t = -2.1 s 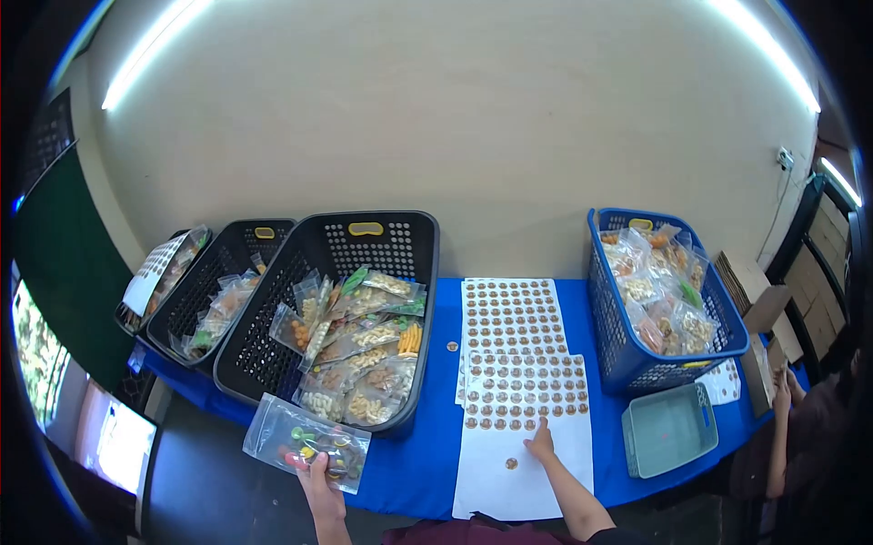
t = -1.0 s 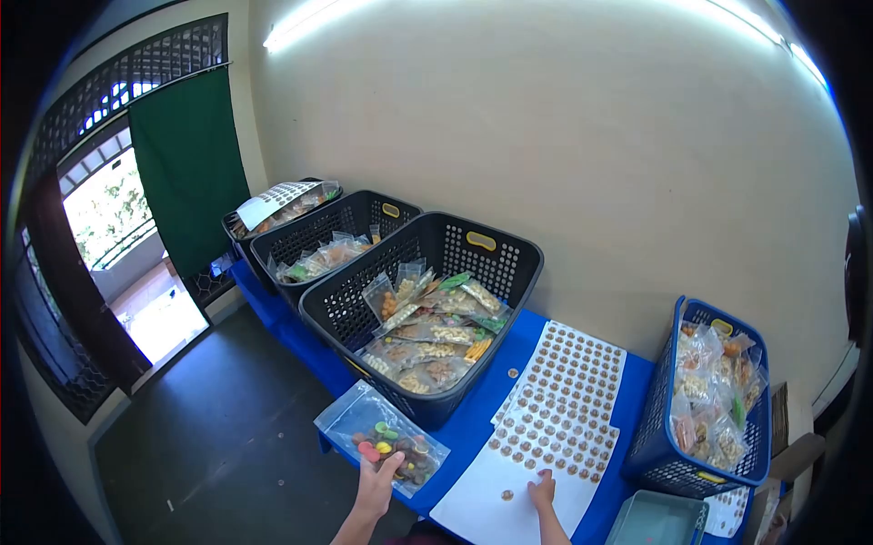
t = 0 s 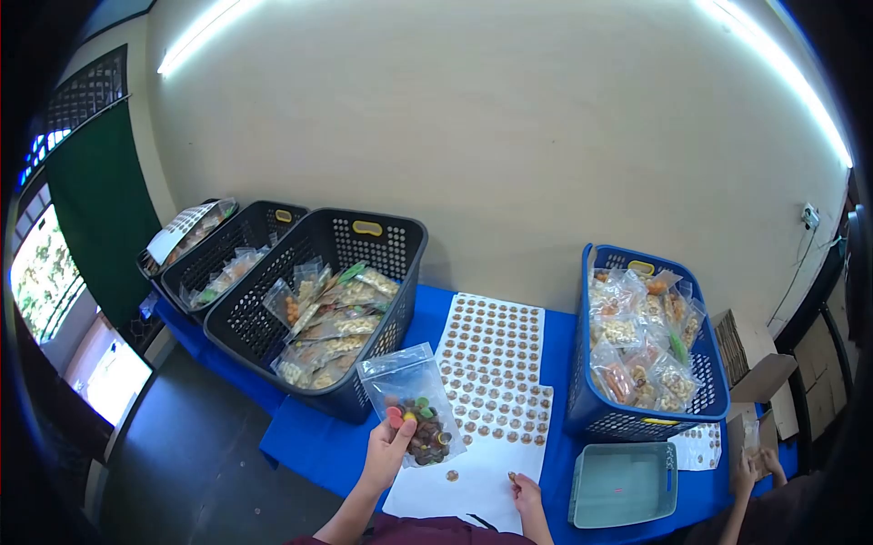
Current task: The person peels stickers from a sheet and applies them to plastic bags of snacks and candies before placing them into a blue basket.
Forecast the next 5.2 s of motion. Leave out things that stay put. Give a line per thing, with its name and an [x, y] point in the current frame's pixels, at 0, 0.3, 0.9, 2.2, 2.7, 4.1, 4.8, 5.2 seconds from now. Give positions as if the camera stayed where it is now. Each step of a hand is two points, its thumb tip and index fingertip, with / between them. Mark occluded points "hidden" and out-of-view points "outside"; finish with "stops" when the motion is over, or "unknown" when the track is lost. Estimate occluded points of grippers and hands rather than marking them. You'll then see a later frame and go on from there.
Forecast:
clear bag of colorful candies: [412, 407] [461, 411] [487, 425] [483, 430] [492, 430] [495, 433] [485, 429] [457, 423]
round brown sticker: [513, 477] [521, 435] [489, 436] [486, 440] [495, 444] [494, 442] [485, 434] [457, 435]
left hand: [411, 421]/[418, 418] [455, 417]/[462, 420] [476, 434]/[482, 437] [469, 431]/[479, 438] [475, 429]/[484, 440] [484, 447]/[490, 443] [479, 447]/[484, 435] [450, 446]/[455, 429]
right hand: [515, 477]/[518, 473] [530, 439]/[529, 434] [499, 436]/[506, 427] [498, 443]/[511, 437] [505, 445]/[522, 439] [499, 444]/[519, 429] [489, 439]/[500, 426] [461, 433]/[468, 424]

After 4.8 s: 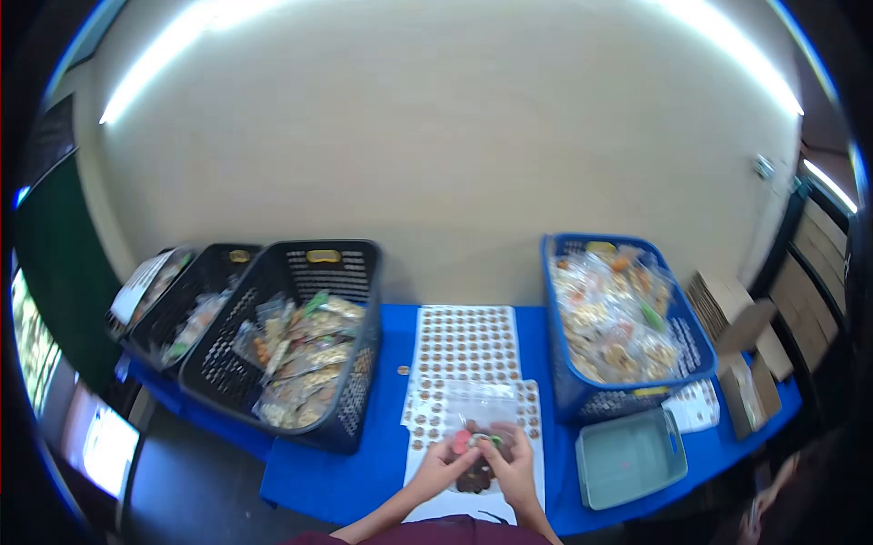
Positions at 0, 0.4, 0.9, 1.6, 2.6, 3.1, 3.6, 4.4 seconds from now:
clear bag of colorful candies: [479, 435] [449, 434] [467, 437] [469, 440] [477, 438] [480, 396] [467, 378] [492, 428]
round brown sticker: [480, 440] [451, 447] [465, 448] [468, 449] [476, 444] hidden hidden [489, 438]
left hand: [477, 454]/[479, 441] [448, 458]/[449, 441] [460, 457]/[463, 439] [458, 447]/[467, 443] [471, 452]/[471, 443] [474, 417]/[478, 414] [467, 393]/[460, 387] [484, 431]/[488, 425]
right hand: [485, 444]/[492, 429] [456, 443]/[460, 433] [478, 439]/[473, 433] [471, 453]/[473, 436] [487, 432]/[478, 435] [487, 406]/[478, 416] [472, 400]/[467, 396] [496, 435]/[484, 435]

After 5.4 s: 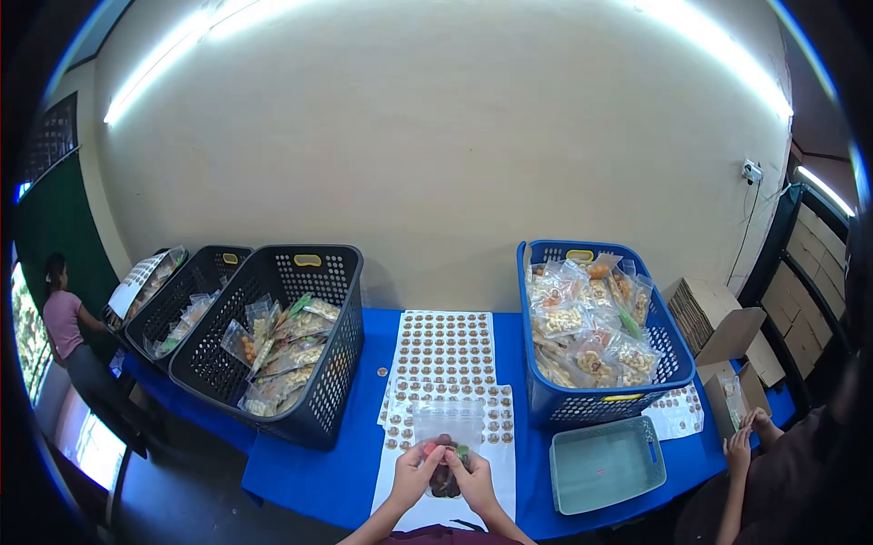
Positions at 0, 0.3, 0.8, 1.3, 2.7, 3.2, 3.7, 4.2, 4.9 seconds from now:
clear bag of colorful candies: [447, 447] [445, 445] [452, 438] [444, 441] [421, 434] [436, 417] [472, 425] [436, 422] [394, 425]
round brown sticker: [445, 454] [444, 452] [452, 445] [444, 448] hidden hidden hidden hidden [398, 428]
left hand: [441, 450]/[445, 441] [441, 450]/[442, 442] [442, 444]/[443, 443] [436, 448]/[436, 442] [412, 415]/[409, 418] [429, 395]/[428, 402] [465, 406]/[472, 400] [431, 400]/[424, 404] [388, 383]/[394, 392]
right hand: [451, 454]/[442, 452] [449, 453]/[450, 439] [449, 453]/[453, 439] [445, 458]/[439, 454] [429, 436]/[433, 445] [466, 435]/[483, 416] [486, 408]/[492, 407] [441, 427]/[452, 434] [449, 453]/[437, 453]

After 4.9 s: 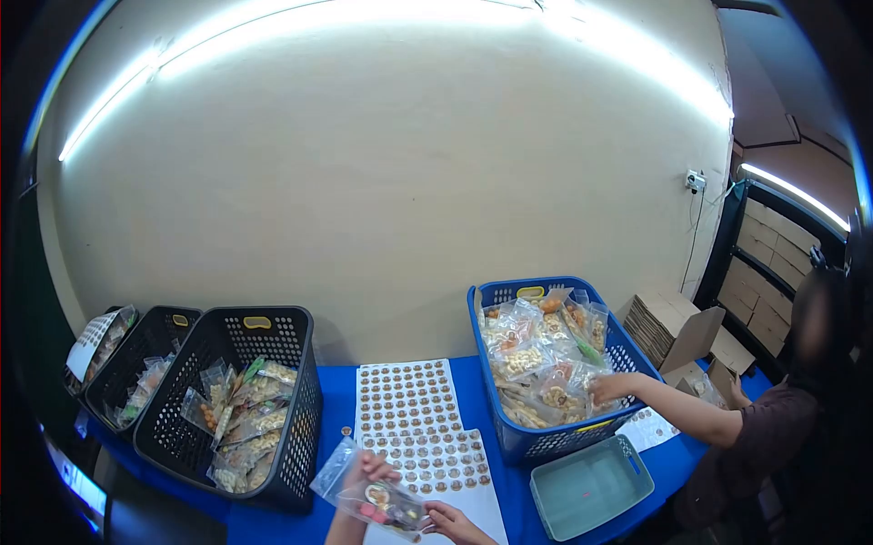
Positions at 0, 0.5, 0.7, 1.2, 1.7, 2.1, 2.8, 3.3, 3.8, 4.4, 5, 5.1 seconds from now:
clear bag of colorful candies: [371, 492] [408, 504] [519, 461] [483, 512] outside outside outside outside [562, 479] [551, 391] [553, 402] [553, 402]
round brown sticker: [377, 495] [407, 506] [429, 507] [484, 504] outside outside outside outside [566, 486] [555, 392] [556, 401] [556, 401]
left hand: [358, 452]/[366, 461] [357, 477]/[383, 473] [347, 484]/[365, 482] [368, 514]/[378, 510] outside outside outside outside [587, 497]/[580, 485] [577, 423]/[558, 407] [449, 450]/[440, 429] [398, 456]/[390, 435]
right hand: [433, 512]/[419, 512] [454, 529]/[447, 521] [529, 514]/[511, 503] [524, 531]/[510, 528] outside outside outside outside [597, 504]/[586, 503] [628, 477]/[620, 484] [594, 491]/[596, 498] [562, 500]/[564, 491]

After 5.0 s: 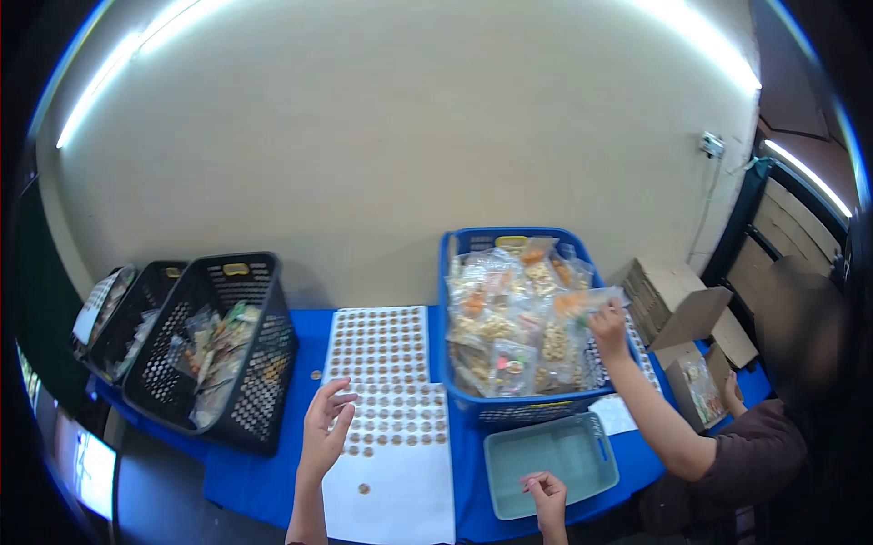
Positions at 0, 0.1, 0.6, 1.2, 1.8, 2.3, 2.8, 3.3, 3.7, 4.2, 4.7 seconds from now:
clear bag of pale yellow snacks: hidden hidden hidden hidden [236, 354] [224, 326] [291, 465] [291, 444] [185, 377] [241, 420] [257, 432]
left hand: [351, 408]/[347, 384] [298, 406]/[294, 383] [154, 387]/[158, 382] [179, 381]/[183, 378] [225, 357]/[226, 353] [215, 334]/[213, 327] [251, 448]/[264, 423] [280, 456]/[285, 443] [177, 389]/[183, 383] [229, 425]/[240, 423] [247, 437]/[258, 430]
right hand: [530, 481]/[530, 489] [494, 481]/[498, 472] [358, 511]/[371, 498] [378, 516]/[395, 505] [358, 504]/[377, 495] [365, 503]/[383, 494] [350, 461]/[332, 455] [290, 478]/[294, 466] [363, 458]/[367, 449] [364, 463]/[367, 453] [368, 442]/[374, 437]

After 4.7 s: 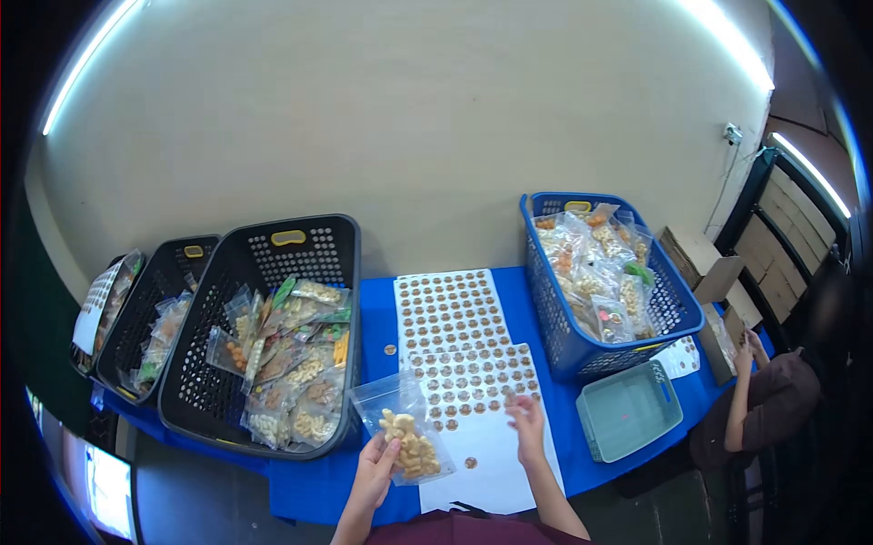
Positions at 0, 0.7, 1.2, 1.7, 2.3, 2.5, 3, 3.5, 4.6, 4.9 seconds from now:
clear bag of pale yellow snacks: [404, 431] [422, 427] [434, 435] [457, 435] [503, 418] [504, 421] [530, 416] [582, 398] [616, 410] [630, 416]
round brown sticker: [511, 401] [571, 469] [486, 479] [496, 470] [505, 442] [506, 441] [540, 432] [593, 405] [634, 414] [647, 420]
left hand: [396, 441]/[400, 428] [418, 443]/[411, 426] [430, 449]/[427, 435] [453, 451]/[445, 433] [492, 431]/[488, 413] [489, 435]/[486, 417] [532, 441]/[515, 412] [584, 419]/[575, 402] [620, 426]/[605, 414] [636, 433]/[623, 414]
right hand: [516, 408]/[518, 402] [576, 468]/[586, 469] [496, 471]/[497, 461] [505, 468]/[504, 456] [517, 437]/[539, 404] [517, 438]/[542, 404] [543, 431]/[578, 389] [585, 405]/[593, 379] [628, 413]/[621, 410] [632, 417]/[626, 416]

